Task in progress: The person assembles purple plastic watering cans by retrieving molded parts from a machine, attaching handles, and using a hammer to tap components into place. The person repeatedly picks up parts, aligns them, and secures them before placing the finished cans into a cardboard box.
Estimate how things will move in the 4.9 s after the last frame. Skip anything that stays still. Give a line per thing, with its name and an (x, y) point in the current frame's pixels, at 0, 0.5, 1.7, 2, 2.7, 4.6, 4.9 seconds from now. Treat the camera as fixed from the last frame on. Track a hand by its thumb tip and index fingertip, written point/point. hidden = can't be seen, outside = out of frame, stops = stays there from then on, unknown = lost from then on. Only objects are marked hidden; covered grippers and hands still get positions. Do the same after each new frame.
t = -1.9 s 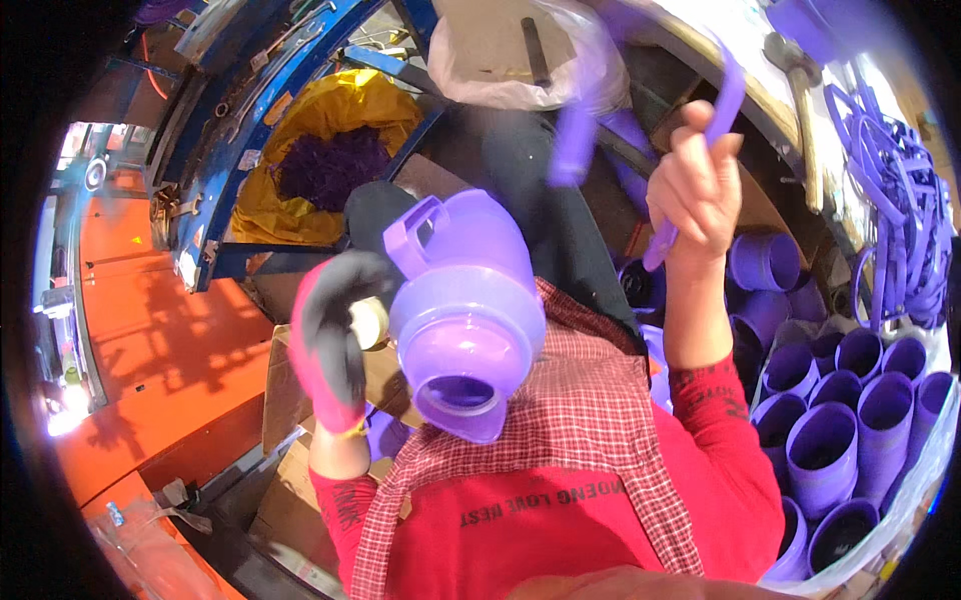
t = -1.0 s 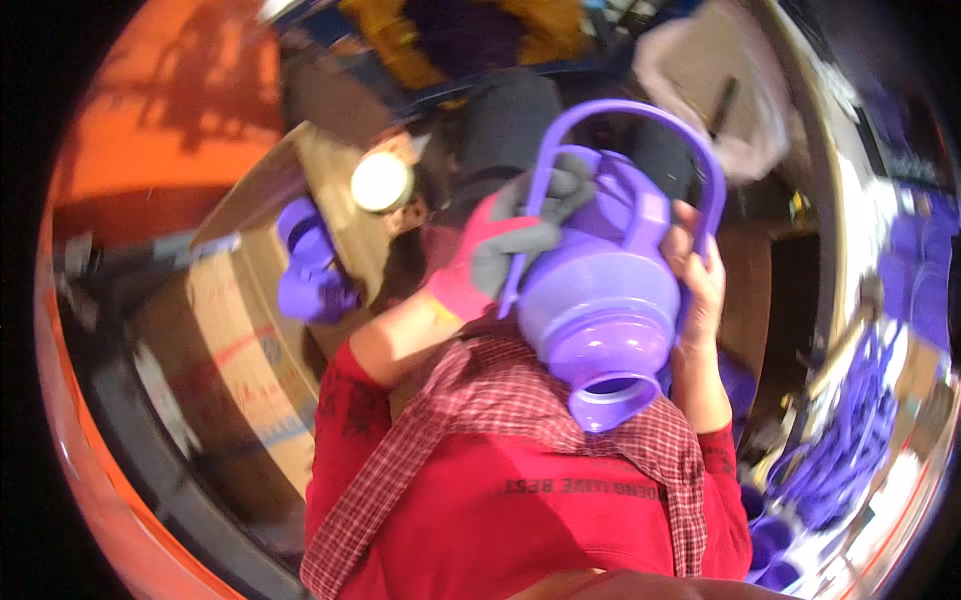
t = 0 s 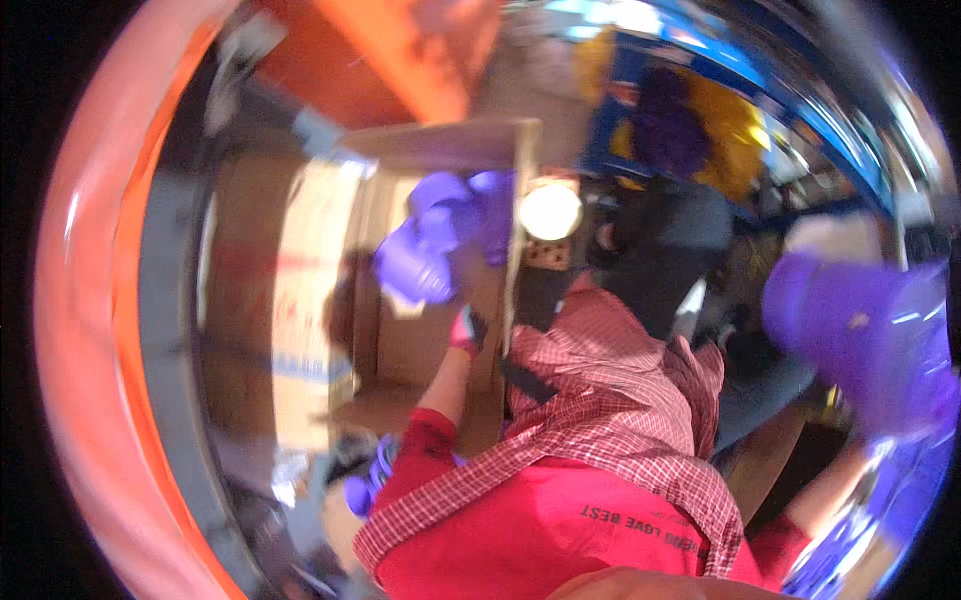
purple plastic jug: (863, 333) (910, 485) (882, 520) stops
purple arched handle: (898, 352) (906, 482) hidden hidden hidden hidden hidden
purple plastic jug: hidden hidden hidden hidden (778, 256) (706, 261) (688, 277)
purple plastic jug: (414, 265) (414, 265) (780, 271) (913, 278) hidden hidden hidden
left hand: (475, 298)/(482, 297) (525, 238)/(524, 234) unknown

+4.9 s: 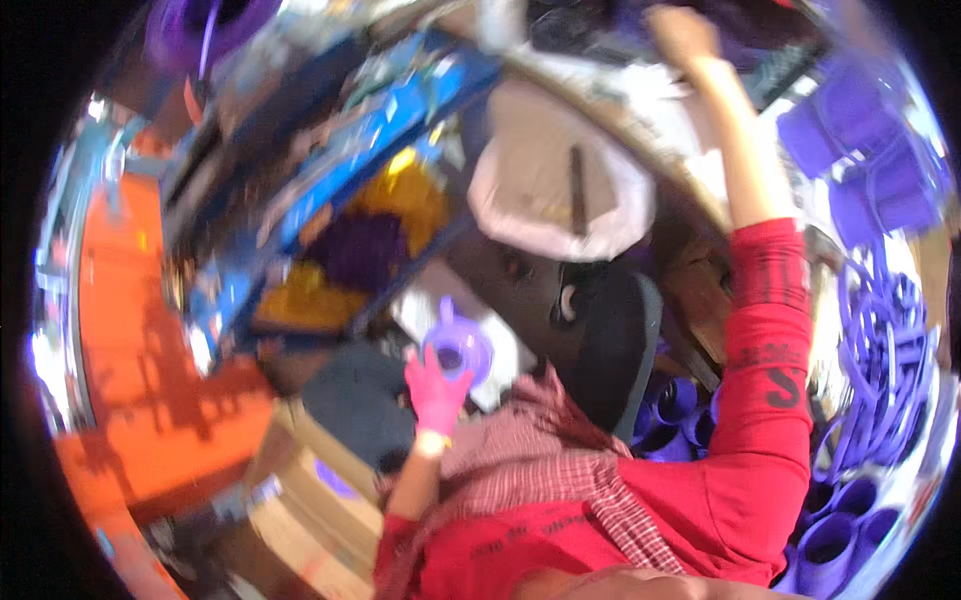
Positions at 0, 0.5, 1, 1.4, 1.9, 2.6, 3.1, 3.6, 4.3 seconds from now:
translucent purple ring: hidden (498, 285) (464, 360) (466, 359) (464, 356) (466, 350) stops
white cylindrical block: hidden hidden hidden hidden hidden hidden (338, 398) (382, 365) (448, 347)
wooden-handled mallet: (818, 278) (818, 278) (818, 278) (818, 278) (818, 278) (818, 278) (818, 278) (703, 270) (477, 359)
left hand: (468, 377)/(427, 346) (437, 419)/(392, 359) (450, 395)/(418, 351) (439, 389)/(429, 343) (447, 394)/(424, 352) (415, 380)/(393, 341) (342, 392)/(333, 389) (388, 406)/(334, 348) (466, 385)/(440, 322)
right hand: (655, 29)/(662, 23) (572, 277)/(558, 255) (487, 389)/(489, 331) (483, 396)/(494, 340) (487, 386)/(489, 334) (502, 370)/(499, 325) (746, 286)/(769, 260) (703, 272)/(694, 272) (472, 379)/(481, 344)

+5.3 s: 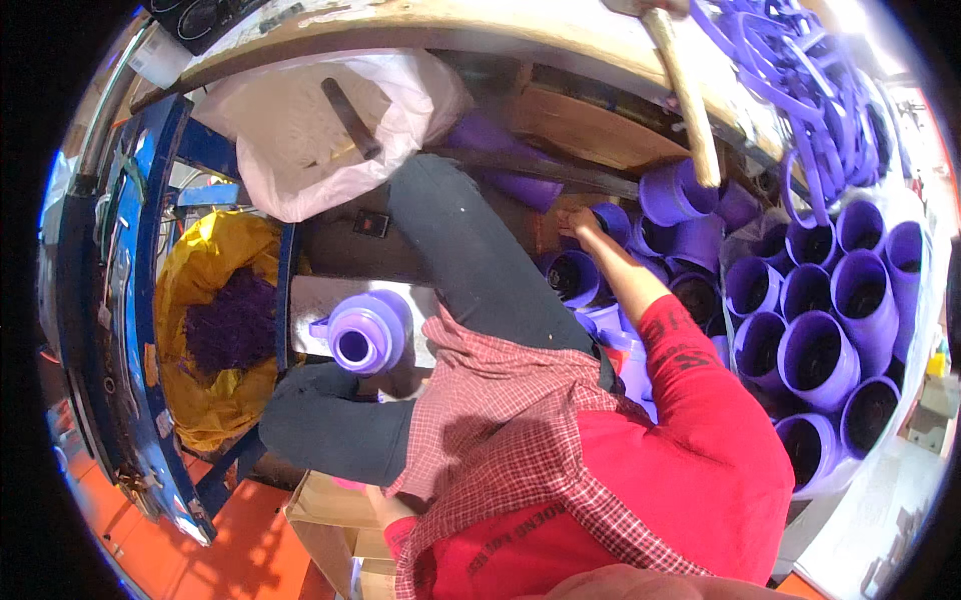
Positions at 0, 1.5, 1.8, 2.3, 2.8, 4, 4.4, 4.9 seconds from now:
purple plastic jug: (365, 333) (323, 421) (322, 404) (344, 334) (286, 435) (448, 480) (446, 474) (445, 490)
translucent purple ring: (371, 330) (371, 350) (374, 334) (412, 273) (356, 343) hidden hidden hidden
purple plastic base cup: hidden (484, 174) (480, 173) (484, 218) (425, 242) (461, 384) (378, 388) hidden
purple arched handle: hidden hidden hidden hidden hidden (818, 113) (292, 327) (282, 393)
left hand: (348, 452)/(327, 453) (321, 427)/(293, 408) (280, 431)/(274, 397) (240, 424)/(236, 395) (232, 522)/(206, 483) (485, 557)/(440, 542) (319, 471)/(301, 422) (365, 499)/(335, 451)
right hand: (557, 212)/(555, 208) (617, 227)/(620, 200) (614, 216)/(613, 198) (613, 179)/(562, 158) (471, 144)/(487, 176) (807, 39)/(807, 12) (373, 356)/(350, 322) (397, 400)/(359, 342)

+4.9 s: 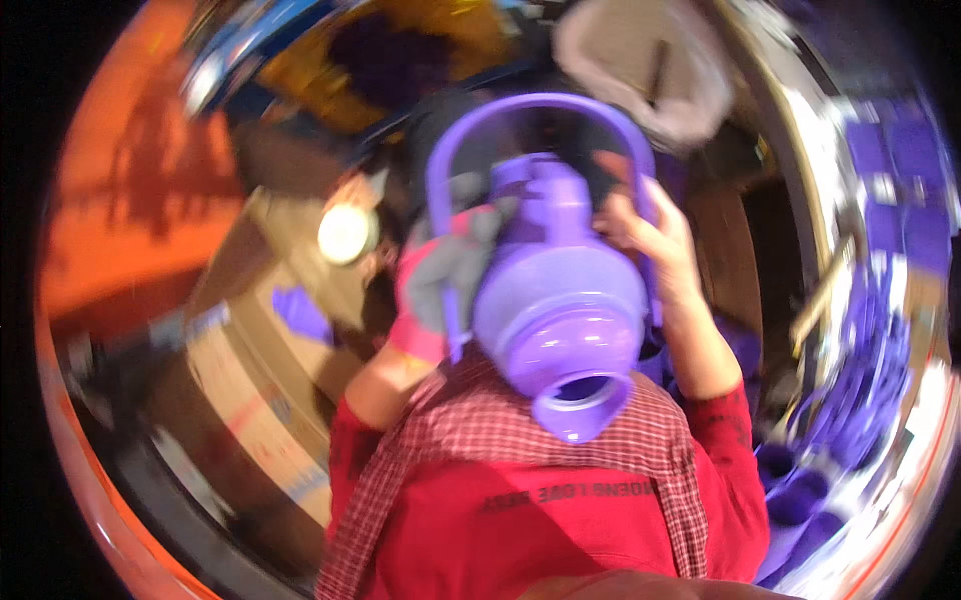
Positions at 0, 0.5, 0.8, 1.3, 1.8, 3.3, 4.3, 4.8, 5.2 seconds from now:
purple plastic jug: (559, 300) (616, 285) (624, 259) (627, 254) (786, 91) (917, 237) stops
purple plastic jug: hidden hidden hidden hidden hidden hidden (468, 136) (466, 161) (478, 155)
purple plastic jug: (303, 315) (303, 315) (303, 315) (303, 315) (303, 315) outside hidden hidden hidden
purple arched handle: (541, 102) (577, 90) (550, 82) (520, 142) hidden hidden hidden hidden hidden
left hand: (450, 236)/(472, 182) (522, 207)/(520, 164) (504, 202)/(509, 157) (504, 196)/(449, 141) (360, 286)/(358, 279) unknown
right hand: (618, 208)/(600, 160) (673, 208)/(656, 169) (680, 193)/(675, 143) (664, 242)/(633, 189) (879, 147)/(888, 142) (763, 78)/(796, 39) unknown

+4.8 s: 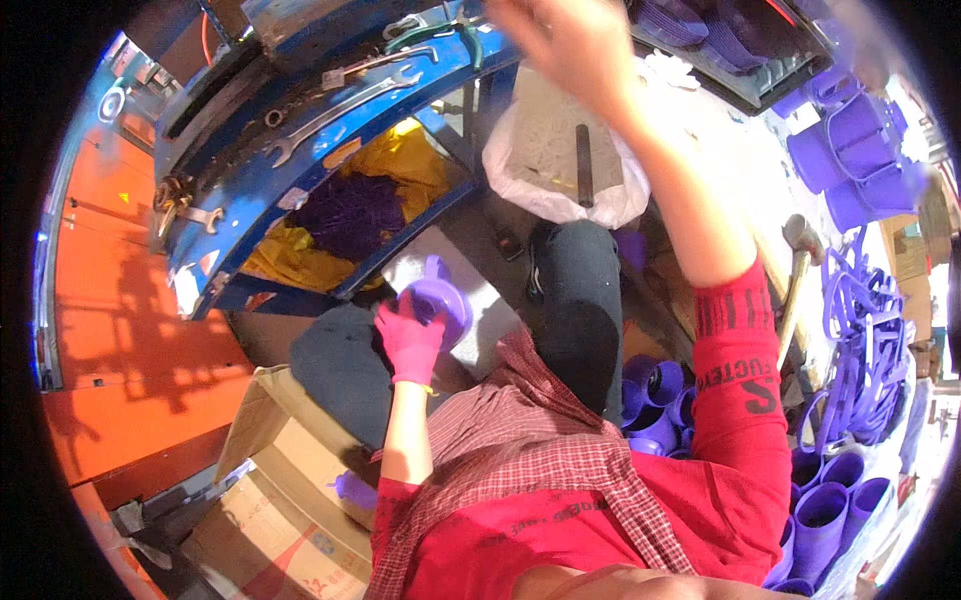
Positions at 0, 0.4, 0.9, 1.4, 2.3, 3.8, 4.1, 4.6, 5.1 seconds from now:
purple plastic jug: (434, 310) (441, 298) (447, 298) (450, 296) (400, 210) (470, 336) (460, 326) (472, 313) (477, 294)
dark metal tube: (584, 165) (584, 156) (507, 270) (445, 264) (550, 155) (595, 148) stops
left hand: (443, 318)/(403, 290) (458, 318)/(417, 291) (476, 306)/(433, 278) (484, 310)/(433, 278) (435, 246)/(413, 213) (507, 369)/(472, 313) (523, 368)/(503, 318) (517, 356)/(493, 308) (481, 324)/(448, 283)
right hand: (505, 35)/(507, 7) (594, 173)/(580, 163) (535, 230)/(542, 241) (435, 234)/(452, 235) (555, 193)/(547, 174) (624, 350)/(607, 301) (530, 379)/(516, 359) (519, 354)/(511, 338) (568, 202)/(556, 188)

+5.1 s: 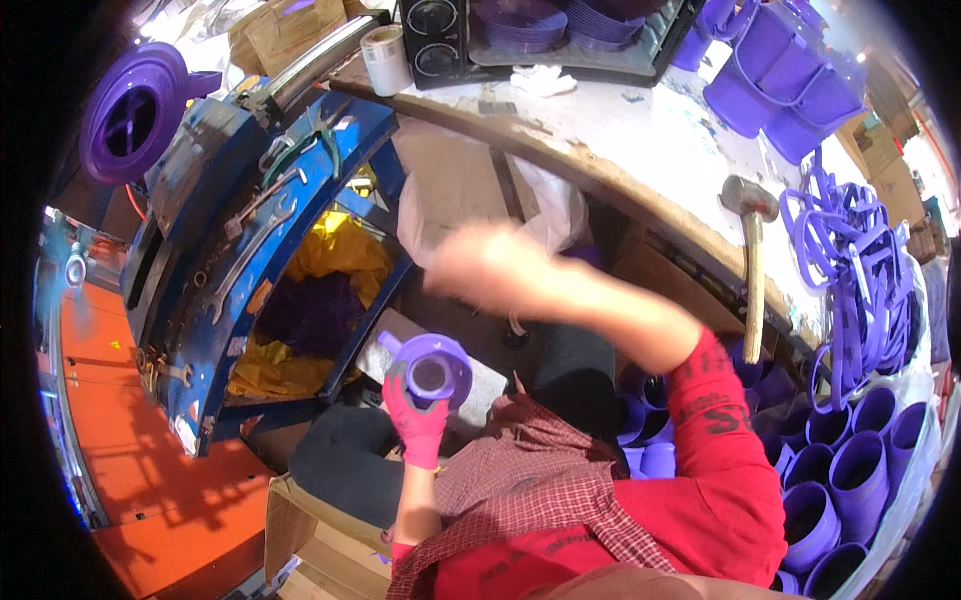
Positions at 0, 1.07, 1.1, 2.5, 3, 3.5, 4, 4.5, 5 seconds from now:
white cylindrical block: hidden hidden hidden hidden (287, 448) (412, 377) (418, 384) (353, 386) hidden
wooden-handled mallet: (752, 225) (752, 225) (752, 225) (752, 225) (731, 197) (471, 325) (447, 387) (740, 184) (777, 266)
left hand: (447, 394)/(402, 368) (428, 420)/(393, 383) (428, 420)/(394, 383) (337, 453)/(313, 449) (300, 460)/(251, 447) (437, 409)/(409, 349) (437, 424)/(393, 359) (365, 421)/(308, 377) (336, 468)/(316, 461)
right hand: (462, 274)/(444, 265) (462, 401)/(457, 354) (462, 403)/(456, 353) (536, 318)/(535, 262) (725, 220)/(734, 205) (475, 367)/(470, 348) (453, 405)/(453, 372) (718, 194)/(733, 168) (712, 360)/(713, 351)

